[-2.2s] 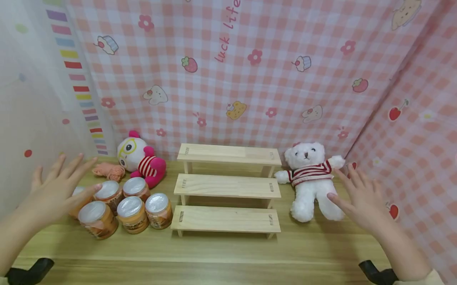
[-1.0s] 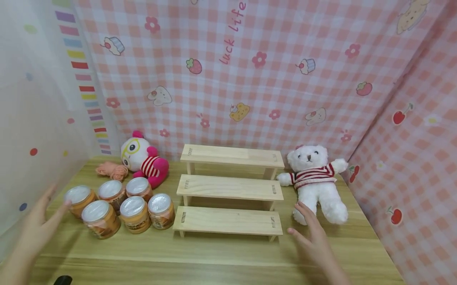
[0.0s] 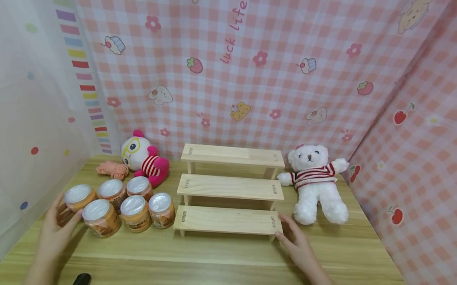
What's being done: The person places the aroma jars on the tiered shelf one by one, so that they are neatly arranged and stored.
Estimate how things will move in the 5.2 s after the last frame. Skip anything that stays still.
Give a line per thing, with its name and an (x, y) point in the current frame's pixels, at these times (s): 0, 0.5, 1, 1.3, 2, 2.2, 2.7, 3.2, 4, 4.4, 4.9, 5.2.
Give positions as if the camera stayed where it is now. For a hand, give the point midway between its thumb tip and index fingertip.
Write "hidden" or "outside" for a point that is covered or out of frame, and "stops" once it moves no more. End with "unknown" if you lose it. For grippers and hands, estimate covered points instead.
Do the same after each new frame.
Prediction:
orange aroma jar with silver lid: (81, 200) (81, 200) (80, 201) (75, 202) (63, 195) (62, 190) (79, 181) (110, 175) (170, 160) (192, 156) (208, 147) (213, 143)
left hand: (79, 198) (81, 197) (82, 199) (78, 200) (64, 187) (64, 182) (82, 173) (111, 168) (170, 154) (192, 149) (207, 140) (213, 135)

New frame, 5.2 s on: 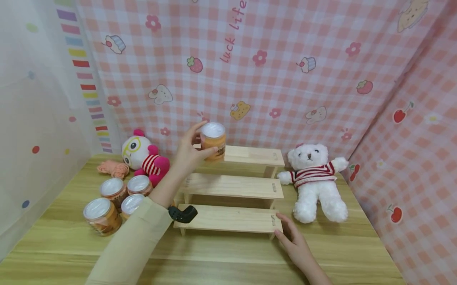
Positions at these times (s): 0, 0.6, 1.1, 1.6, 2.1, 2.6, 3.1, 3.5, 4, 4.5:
left hand: (213, 134) (217, 132) (216, 131) (206, 132) (182, 149) (157, 170) (127, 186) (108, 191) (105, 200) (108, 205)

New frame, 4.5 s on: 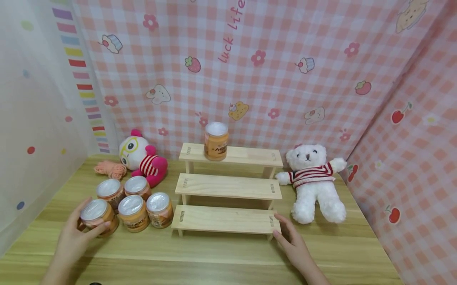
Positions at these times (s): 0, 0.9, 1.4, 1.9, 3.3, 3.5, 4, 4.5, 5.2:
orange aroma jar with silver lid: (99, 218) (97, 218) (90, 211) (90, 206) (189, 190) (205, 186) (232, 172) (247, 154) (253, 141)
left hand: (105, 206) (103, 206) (99, 200) (98, 194) (196, 180) (211, 176) (238, 164) (251, 148) (257, 133)

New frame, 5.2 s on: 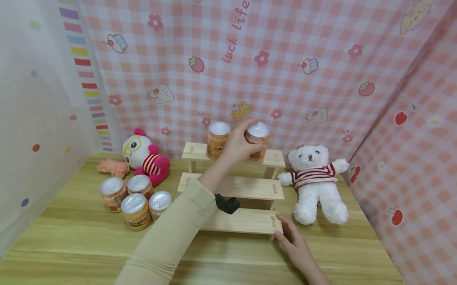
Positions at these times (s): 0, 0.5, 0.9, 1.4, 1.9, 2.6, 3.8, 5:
left hand: (260, 133) (259, 135) (259, 133) (256, 131) (240, 149) (179, 166) (112, 175) (119, 184)

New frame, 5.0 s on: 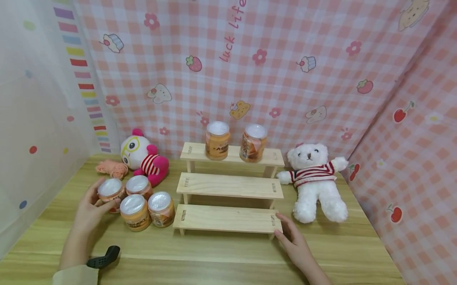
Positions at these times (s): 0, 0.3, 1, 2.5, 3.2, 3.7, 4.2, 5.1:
peach aroma jar with silver lid: (112, 196) (109, 194) (99, 184) (150, 183) (183, 184) (203, 178) (212, 177) (213, 174)
left hand: (117, 185) (113, 184) (100, 176) (151, 171) (184, 176) (204, 170) (214, 169) (215, 166)

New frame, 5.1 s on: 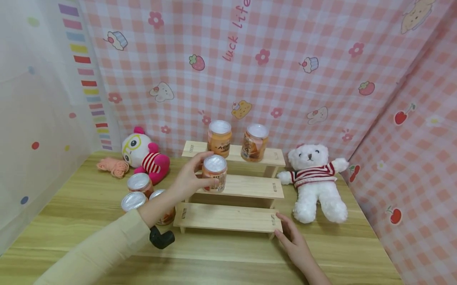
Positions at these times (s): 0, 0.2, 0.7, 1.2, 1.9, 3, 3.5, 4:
left hand: (216, 165) (215, 164) (194, 164) (156, 177) (131, 194) (137, 203) (135, 205) (129, 198)

